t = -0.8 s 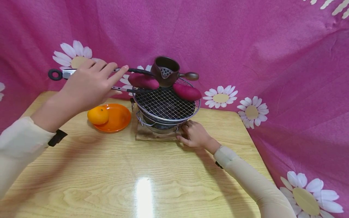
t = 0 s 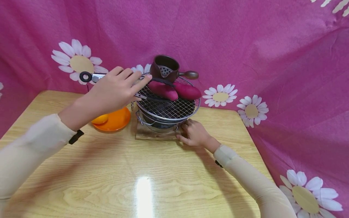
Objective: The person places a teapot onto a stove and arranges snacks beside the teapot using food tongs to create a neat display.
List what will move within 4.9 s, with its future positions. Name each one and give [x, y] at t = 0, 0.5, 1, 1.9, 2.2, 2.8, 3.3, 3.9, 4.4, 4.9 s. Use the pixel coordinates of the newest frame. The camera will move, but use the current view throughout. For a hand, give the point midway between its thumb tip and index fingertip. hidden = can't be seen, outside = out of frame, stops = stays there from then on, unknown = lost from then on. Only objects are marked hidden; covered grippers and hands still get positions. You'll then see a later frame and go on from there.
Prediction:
black and silver food tongs: [139, 87] [150, 88] [156, 91] [162, 92] [162, 92] [162, 93] [161, 92] [160, 91] [158, 91] [154, 89]
purple sweet potato: [163, 90] [171, 94] [176, 96] [180, 99] stops
left hand: [149, 88] [160, 92] [166, 94] [170, 95] [171, 96] [170, 96] [170, 95] [169, 95] [167, 95] [164, 93]

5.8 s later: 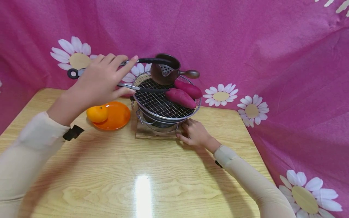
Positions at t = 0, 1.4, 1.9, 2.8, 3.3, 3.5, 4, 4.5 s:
black and silver food tongs: [125, 74] [98, 74] [89, 77] [83, 86] [77, 94] [74, 96] [73, 100] [73, 103]
left hand: [140, 77] [113, 78] [105, 80] [100, 90] [93, 99] [90, 101] [87, 105] [86, 108]

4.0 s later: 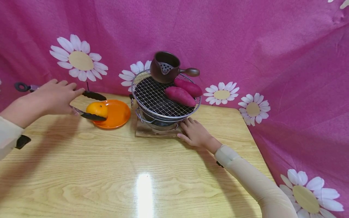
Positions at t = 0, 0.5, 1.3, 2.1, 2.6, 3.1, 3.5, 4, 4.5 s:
black and silver food tongs: [72, 99] [72, 102] [76, 102] [85, 104] [86, 106] [84, 109] stops
orange tangerine: [97, 111] [97, 111] [100, 111] [108, 110] stops
left hand: [86, 104] [85, 107] [88, 107] [98, 107] [99, 108] [96, 110] stops

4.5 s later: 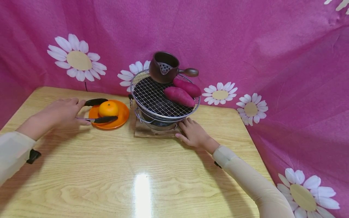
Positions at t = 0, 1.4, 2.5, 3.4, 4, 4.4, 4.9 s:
black and silver food tongs: [81, 111] [83, 114] [86, 116] [87, 114] [86, 111] [84, 109] [83, 106]
orange tangerine: [109, 110] [109, 109] [110, 109] [111, 106] [110, 102] [110, 99] [109, 95]
left hand: [94, 113] [97, 116] [100, 117] [101, 114] [100, 112] [99, 107] [101, 105]

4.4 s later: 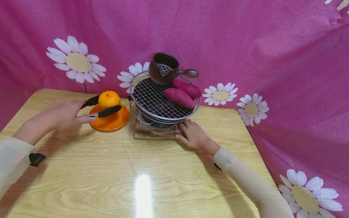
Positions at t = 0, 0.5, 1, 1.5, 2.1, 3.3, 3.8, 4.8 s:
black and silver food tongs: [83, 111] [82, 108] [82, 105] [82, 103] [82, 99] [80, 87] [85, 83] [93, 80]
orange tangerine: [109, 101] [109, 97] [110, 93] [111, 91] [110, 86] [110, 72] [114, 67] [123, 65]
left hand: [99, 109] [100, 106] [99, 105] [98, 103] [99, 99] [96, 88] [99, 86] [107, 81]

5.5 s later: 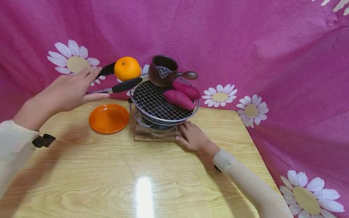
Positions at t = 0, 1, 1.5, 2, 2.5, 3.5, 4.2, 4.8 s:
black and silver food tongs: [98, 83] [106, 83] [109, 83] [110, 82] [114, 83] [119, 87] stops
orange tangerine: [127, 69] [135, 73] [139, 74] [140, 74] [143, 77] [146, 83] stops
left hand: [111, 83] [118, 84] [121, 84] [122, 82] [125, 84] [130, 88] stops

